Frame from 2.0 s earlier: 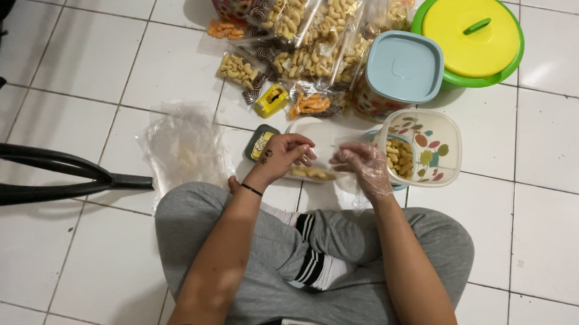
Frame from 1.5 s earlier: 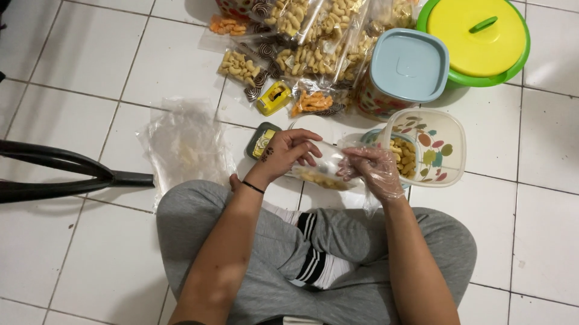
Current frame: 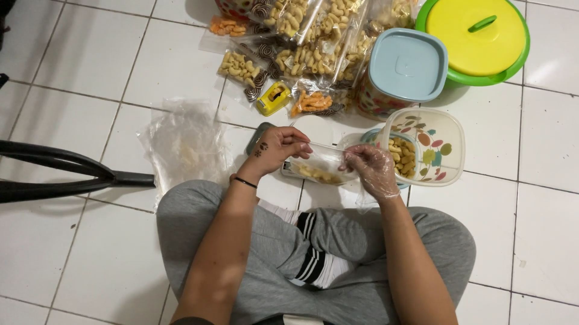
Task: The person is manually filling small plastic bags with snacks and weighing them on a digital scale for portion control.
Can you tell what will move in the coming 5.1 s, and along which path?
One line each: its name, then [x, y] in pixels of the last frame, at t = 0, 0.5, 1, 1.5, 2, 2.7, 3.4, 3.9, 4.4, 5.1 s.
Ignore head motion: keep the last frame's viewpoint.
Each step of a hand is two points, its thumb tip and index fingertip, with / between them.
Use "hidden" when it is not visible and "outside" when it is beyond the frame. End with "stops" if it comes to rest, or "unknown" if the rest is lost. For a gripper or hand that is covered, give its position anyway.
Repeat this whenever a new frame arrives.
small clear plastic snack bag: [320, 165] [319, 162] [321, 155] [330, 157] [330, 151] [320, 149] [324, 145] [322, 151] stops
left hand: [304, 146]/[309, 142] [303, 145]/[309, 141] [294, 137]/[306, 137] [312, 142]/[310, 141] [322, 136]/[327, 133] [312, 134]/[319, 128] [313, 137]/[317, 125] [314, 138]/[318, 138] stops
right hand: [345, 157]/[346, 153] [349, 154]/[347, 148] [356, 153]/[349, 145] [353, 156]/[356, 144] [358, 148]/[358, 140] [348, 145]/[346, 139] [345, 144]/[347, 132] [341, 148]/[341, 144] [346, 147]/[342, 142] [345, 143]/[344, 143]

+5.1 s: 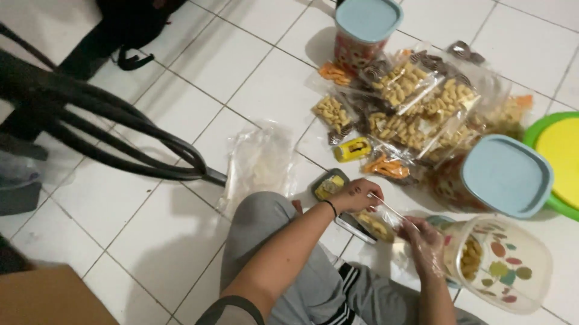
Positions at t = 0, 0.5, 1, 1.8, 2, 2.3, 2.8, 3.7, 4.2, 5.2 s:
small clear plastic snack bag: [378, 221] [379, 223] [372, 228] [378, 224] [372, 223] [369, 217] [365, 217] [363, 216] [364, 217] [378, 219]
left hand: [378, 204]/[380, 205] [375, 206]/[378, 203] [373, 207]/[375, 208] [375, 206]/[383, 203] [376, 212]/[383, 210] [347, 190]/[349, 186] [342, 157]/[337, 154] [327, 163]/[325, 160] [327, 154]/[328, 157] [377, 205]/[365, 181]
right hand: [407, 224]/[405, 222] [405, 226]/[406, 219] [408, 222]/[407, 221] [407, 230]/[408, 222] [397, 230]/[397, 222] [391, 221]/[387, 217] [389, 216]/[386, 210] [386, 215]/[384, 210] [388, 215]/[384, 210] [391, 215]/[389, 208]

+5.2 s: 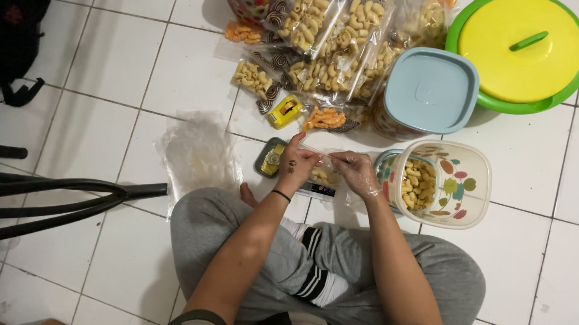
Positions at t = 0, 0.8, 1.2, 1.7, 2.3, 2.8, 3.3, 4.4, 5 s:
small clear plastic snack bag: [324, 172] [324, 170] [323, 170] [319, 166] [321, 167] [323, 171] [322, 165] [336, 153] [317, 119]
left hand: [319, 157]/[303, 136] [318, 160]/[322, 160] [315, 163]/[318, 165] [311, 154]/[321, 149] [316, 155]/[318, 149] [312, 147]/[316, 143] [311, 151]/[313, 143] [326, 162]/[323, 168] [317, 140]/[318, 143]
right hand: [335, 163]/[331, 157] [334, 168]/[330, 162] [334, 166]/[330, 162] [342, 161]/[335, 154] [345, 161]/[345, 159] [351, 158]/[349, 150] [347, 163]/[346, 156] [340, 157]/[338, 160] [330, 127]/[333, 132]

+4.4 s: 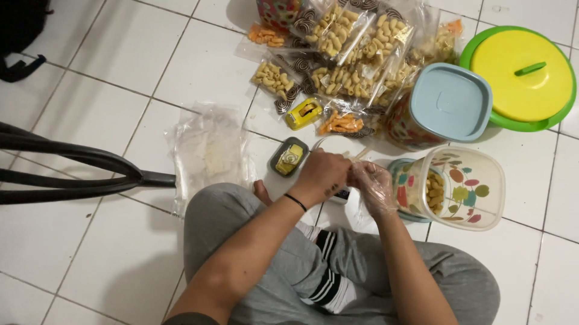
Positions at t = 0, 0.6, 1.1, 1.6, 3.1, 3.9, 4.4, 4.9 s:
small clear plastic snack bag: [351, 161] [338, 128] [354, 26] stops
small clear plastic snack bag: hidden hidden hidden hidden [198, 132] [225, 141] [348, 160] [351, 164]
left hand: [345, 167]/[341, 173] [340, 145]/[340, 148] [335, 124]/[331, 107] [326, 118]/[328, 102] [178, 132]/[168, 139] [203, 145]/[182, 100] [331, 142]/[335, 115] [335, 144]/[338, 123]
right hand: [354, 165]/[350, 168] [347, 136]/[347, 142] [376, 37]/[381, 27] [379, 41]/[380, 34] [221, 149]/[222, 143] [263, 121]/[236, 122] [366, 181]/[374, 157] [372, 183]/[372, 162]

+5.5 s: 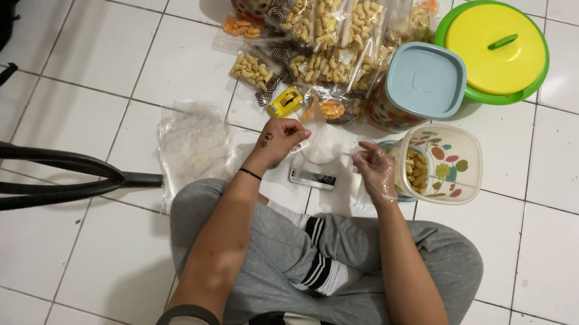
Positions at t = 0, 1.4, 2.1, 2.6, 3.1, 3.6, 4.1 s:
small clear plastic snack bag: [326, 144] [334, 151] [340, 161] [338, 154] [347, 167] [350, 155] [350, 135]
left hand: [308, 135]/[307, 139] [330, 154]/[324, 161] [332, 161]/[330, 166] [341, 185]/[347, 180] [348, 140]/[348, 148] [321, 125]/[336, 136] [324, 115]/[333, 122]
right hand: [353, 158]/[359, 143] [338, 165]/[336, 162] [324, 174]/[320, 165] [337, 168]/[331, 143] [321, 177]/[336, 154] [380, 184]/[363, 176] [388, 179]/[410, 136]

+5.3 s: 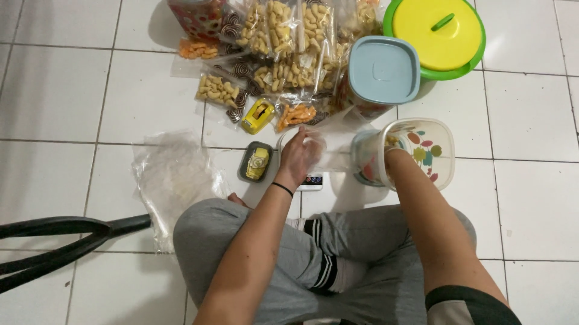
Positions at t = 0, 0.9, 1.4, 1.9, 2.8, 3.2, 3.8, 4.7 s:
left hand: [302, 126]/[310, 133] [296, 131]/[310, 138] [296, 133]/[311, 139] [298, 135]/[311, 141] [298, 131]/[311, 142] [297, 132]/[312, 140] [295, 137]/[309, 145] [302, 125]/[321, 137]
right hand: [376, 177]/[375, 158] [373, 149]/[376, 146] [404, 132]/[405, 132] [351, 153]/[348, 139] [399, 133]/[394, 128] [369, 173]/[369, 145] [369, 168]/[380, 170] [349, 161]/[333, 130]

